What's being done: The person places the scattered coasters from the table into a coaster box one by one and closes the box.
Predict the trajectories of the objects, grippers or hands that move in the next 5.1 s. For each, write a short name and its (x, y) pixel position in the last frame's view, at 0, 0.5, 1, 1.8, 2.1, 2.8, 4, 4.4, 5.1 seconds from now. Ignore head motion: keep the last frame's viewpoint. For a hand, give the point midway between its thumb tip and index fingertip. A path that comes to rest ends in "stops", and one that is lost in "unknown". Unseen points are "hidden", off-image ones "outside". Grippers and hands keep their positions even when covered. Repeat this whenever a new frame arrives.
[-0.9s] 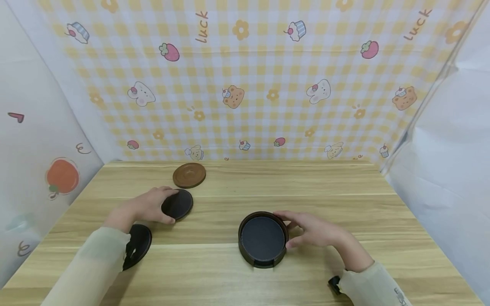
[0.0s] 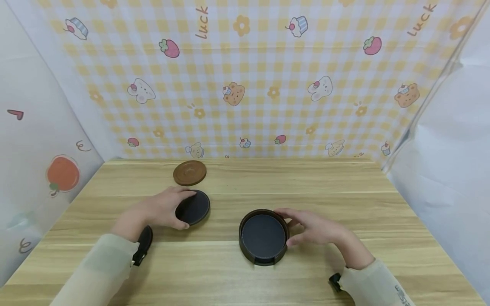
round black coaster: (192, 207) (210, 212) (228, 217) (257, 225) (262, 228) (267, 233) stops
left hand: (188, 210) (207, 215) (227, 220) (255, 229) (261, 231) (266, 235) (222, 226) (192, 224) (151, 228)

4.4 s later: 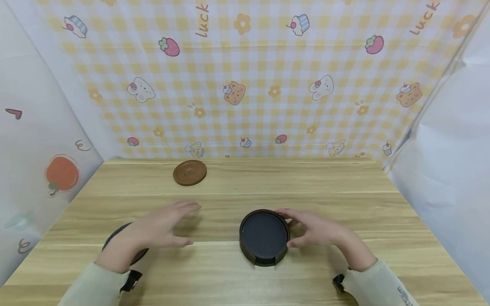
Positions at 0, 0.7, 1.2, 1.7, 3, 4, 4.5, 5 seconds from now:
round black coaster: (126, 245) (126, 245) (126, 245) (127, 246) (134, 244) (153, 239) (168, 236) (182, 233)
left hand: (193, 224) (151, 228) (132, 234) (131, 241) (134, 246) (153, 243) (168, 240) (182, 236)

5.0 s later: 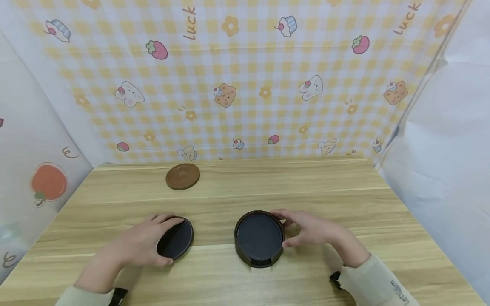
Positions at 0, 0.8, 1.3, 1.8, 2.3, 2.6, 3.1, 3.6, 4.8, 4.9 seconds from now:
round black coaster: (174, 239) (195, 237) (208, 236) (226, 230) (247, 233) (260, 234) (264, 235) (262, 235) stops
left hand: (175, 242) (195, 242) (210, 239) (230, 235) (250, 237) (262, 238) (267, 240) (266, 240) (215, 221) (207, 214)

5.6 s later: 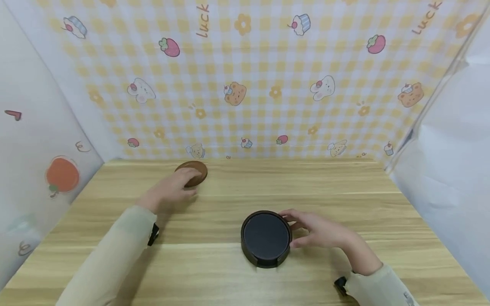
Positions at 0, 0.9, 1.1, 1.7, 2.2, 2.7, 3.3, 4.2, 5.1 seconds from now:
round brown wooden lid: (191, 173) (194, 172) (194, 172) (192, 177) (190, 182) (195, 187) (201, 188) (220, 204) (249, 219)
left hand: (196, 181) (195, 173) (195, 174) (193, 179) (190, 184) (195, 190) (202, 192) (221, 209) (251, 228)

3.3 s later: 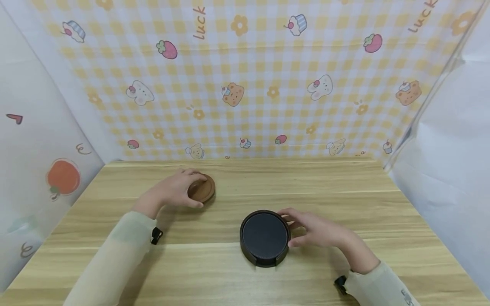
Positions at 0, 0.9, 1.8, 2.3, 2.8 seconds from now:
round brown wooden lid: (200, 189) (218, 204) (246, 218) (264, 228) (268, 234)
left hand: (201, 193) (220, 209) (249, 228) (267, 238) (271, 244)

